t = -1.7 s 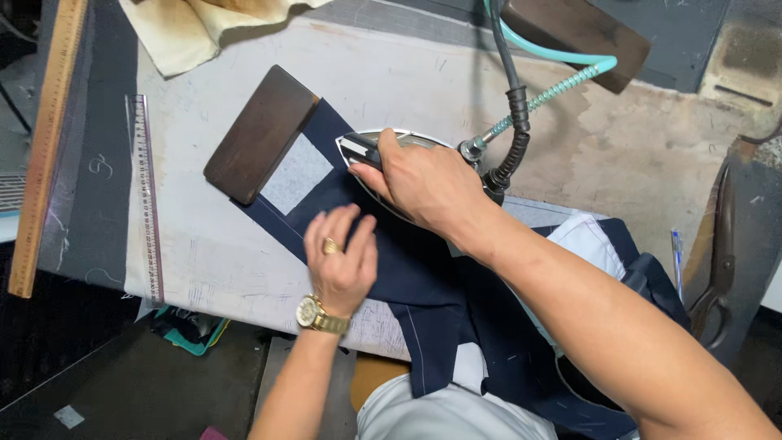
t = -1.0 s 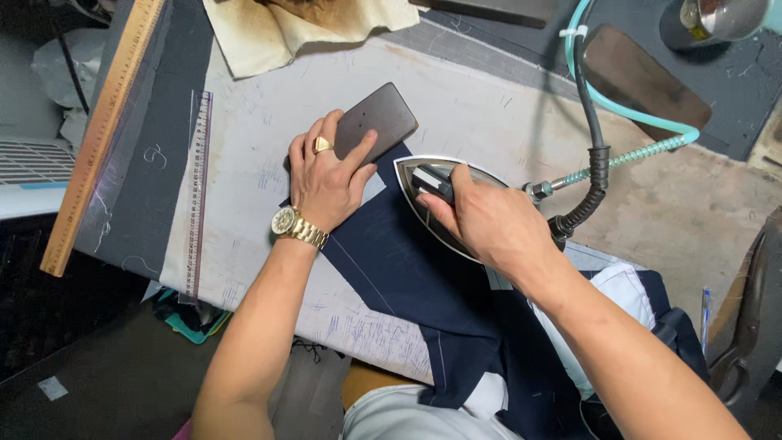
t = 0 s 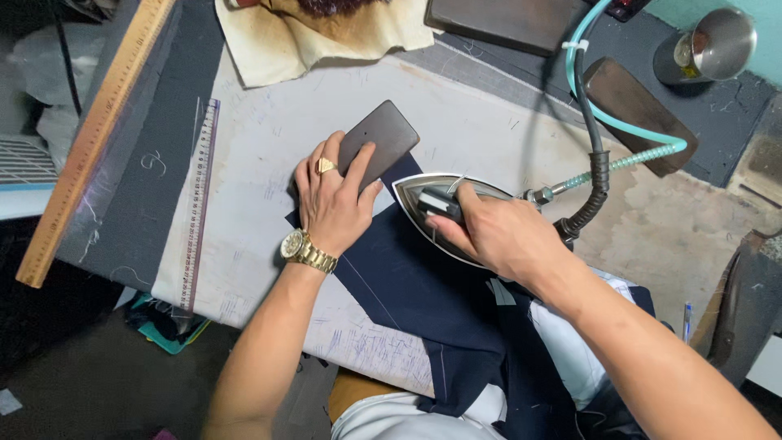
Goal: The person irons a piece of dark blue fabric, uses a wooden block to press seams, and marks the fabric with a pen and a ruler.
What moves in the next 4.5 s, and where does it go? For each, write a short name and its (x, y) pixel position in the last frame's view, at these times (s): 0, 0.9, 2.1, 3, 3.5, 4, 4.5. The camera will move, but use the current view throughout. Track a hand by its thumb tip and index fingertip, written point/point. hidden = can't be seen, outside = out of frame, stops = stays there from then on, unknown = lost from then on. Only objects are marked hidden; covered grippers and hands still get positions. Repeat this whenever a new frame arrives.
steam iron with black handle: (470, 220) (623, 210) outside stops
dark blue fabric garment: (483, 318) (483, 318) (483, 318) (518, 375) (611, 289) (442, 148) (399, 217)
dark wooden pressing block: (364, 154) (488, 227) (430, 94) (422, 116) (422, 116) (432, 90) (439, 72)
left hand: (379, 181)/(370, 146) (460, 237)/(495, 242) (391, 115)/(426, 94) (391, 315)/(380, 304) (509, 377)/(499, 384) unknown
right hand: (437, 221)/(470, 214) (607, 250)/(655, 231) (742, 256)/(758, 234) (400, 312)/(388, 278) unknown

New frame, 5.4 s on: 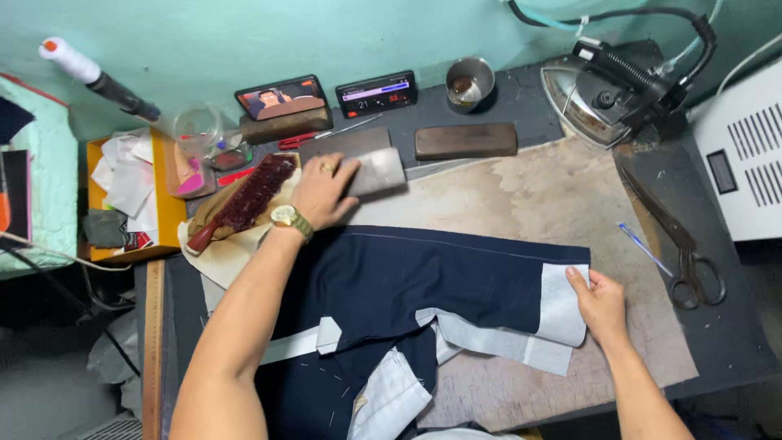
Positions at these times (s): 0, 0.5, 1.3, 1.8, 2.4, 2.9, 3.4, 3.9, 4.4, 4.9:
dark blue fabric garment: (391, 306) (391, 318) (360, 281) (340, 279) (335, 296) (379, 324) (390, 325) (397, 313) (397, 311) (399, 305)
dark wooden pressing block: (357, 175) (340, 157) stops
left hand: (356, 202)/(358, 162) (314, 273)/(303, 260) outside (276, 387)/(251, 375) (289, 383)/(279, 377) (398, 436)/(395, 427) (325, 411)/(306, 414) (371, 281)/(364, 256) (417, 317)/(427, 302) (358, 267)/(353, 247)
right hand: (568, 269)/(568, 272) (570, 278)/(572, 293) (436, 298)/(437, 283) (445, 308)/(445, 299) (358, 362)/(374, 325) (552, 268)/(561, 257) (495, 384)/(512, 346) (507, 245)/(515, 224) (502, 265)/(524, 249) (516, 265)/(533, 243)

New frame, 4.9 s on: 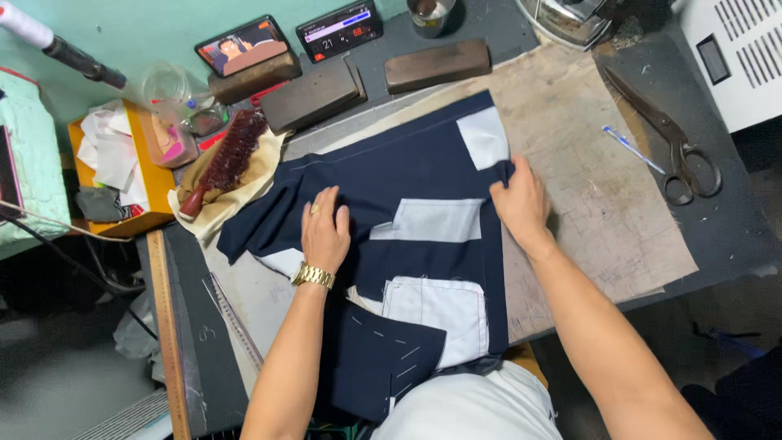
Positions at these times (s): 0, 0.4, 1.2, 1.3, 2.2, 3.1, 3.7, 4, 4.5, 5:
left hand: (339, 206)/(332, 187) (335, 218)/(319, 200) (373, 379)/(379, 369) (323, 391)/(329, 385) (335, 228)/(326, 211) (354, 232)/(341, 214) (429, 290)/(416, 264) (369, 350)/(340, 333) (359, 309)/(334, 286) (455, 243)/(450, 213)
right hand: (496, 184)/(512, 160) (477, 247)/(497, 219) (489, 292)/(505, 312) (499, 287)/(513, 305) (476, 213)/(497, 189) (457, 242)/(456, 220) (507, 256)/(514, 230) (500, 246)/(503, 229) (448, 243)/(451, 219) (504, 251)/(521, 234)

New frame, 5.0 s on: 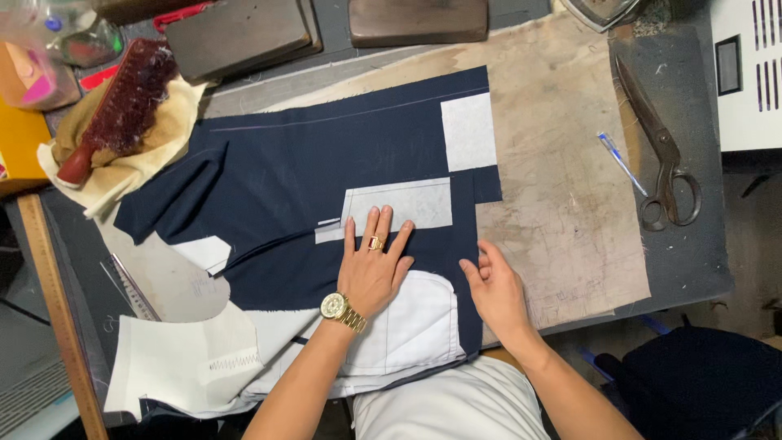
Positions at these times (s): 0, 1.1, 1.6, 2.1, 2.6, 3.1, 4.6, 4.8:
left hand: (410, 252)/(409, 217) (431, 229)/(431, 192) (330, 139)/(333, 112) (298, 155)/(297, 137) outside outside (361, 187)/(358, 164) (399, 241)/(401, 224)
right hand: (463, 262)/(483, 241) (480, 292)/(486, 283) (470, 267)/(476, 254) (452, 134)/(473, 112) (464, 133)/(476, 120) (465, 131)/(477, 120) (479, 158)/(480, 141) (460, 231)/(460, 218)

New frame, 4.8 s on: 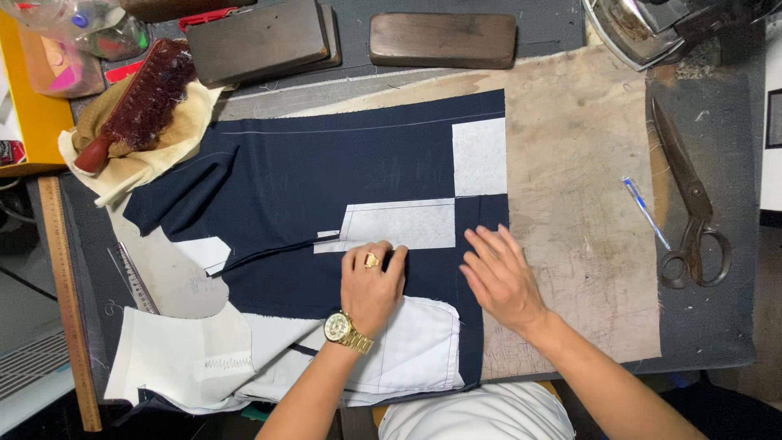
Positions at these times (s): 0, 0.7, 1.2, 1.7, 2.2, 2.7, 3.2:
left hand: (399, 264)/(403, 247) (404, 241)/(410, 228) (404, 243)/(408, 225) (400, 232)/(397, 208) (417, 254)/(418, 235) (326, 252)/(323, 233) (327, 288)/(302, 259)
right hand: (463, 263)/(463, 250) (472, 281)/(485, 262) (468, 268)/(479, 256) (440, 253)/(443, 239) (462, 258)/(463, 247) (370, 262)/(368, 252) (344, 285)/(342, 254)

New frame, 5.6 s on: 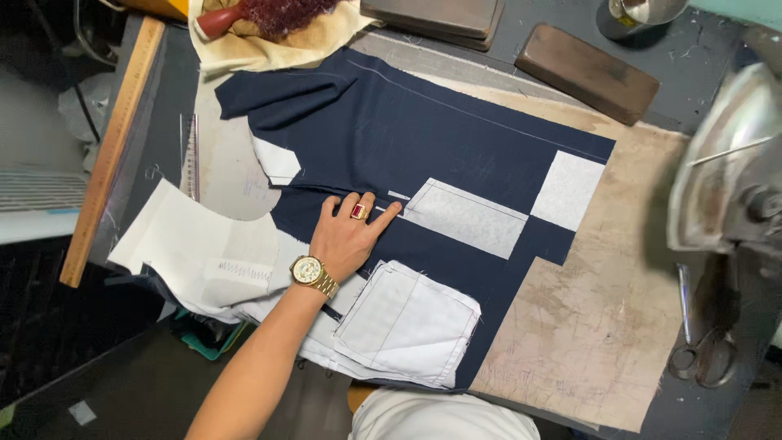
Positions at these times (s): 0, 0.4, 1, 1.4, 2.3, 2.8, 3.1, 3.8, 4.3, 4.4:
steam iron with black handle: (733, 165) (475, 235) (467, 225) (468, 220) (448, 212) (431, 206) (415, 203) (423, 207) (416, 200) (415, 198)
dark wooden pressing block: (430, 16) (430, 16) (430, 16) (430, 16) (430, 16) (430, 16) (430, 16) outside (298, 68) (287, 141)
left hand: (377, 222)/(395, 204) (375, 224)/(393, 204) (396, 239)/(416, 170) (400, 241)/(427, 173) (374, 220)/(390, 155) (353, 225)/(372, 152) (350, 210)/(354, 142) (439, 38)/outside (320, 97)/(301, 28) (315, 193)/(295, 99)
right hand: (745, 173)/(750, 199) (442, 238)/(466, 225) (433, 245)/(468, 238) (432, 242)/(467, 238) (407, 231)/(445, 230) (396, 230)/(434, 228) (374, 221)/(412, 221) (373, 228)/(416, 216) (374, 219)/(415, 213) (373, 217)/(411, 214)

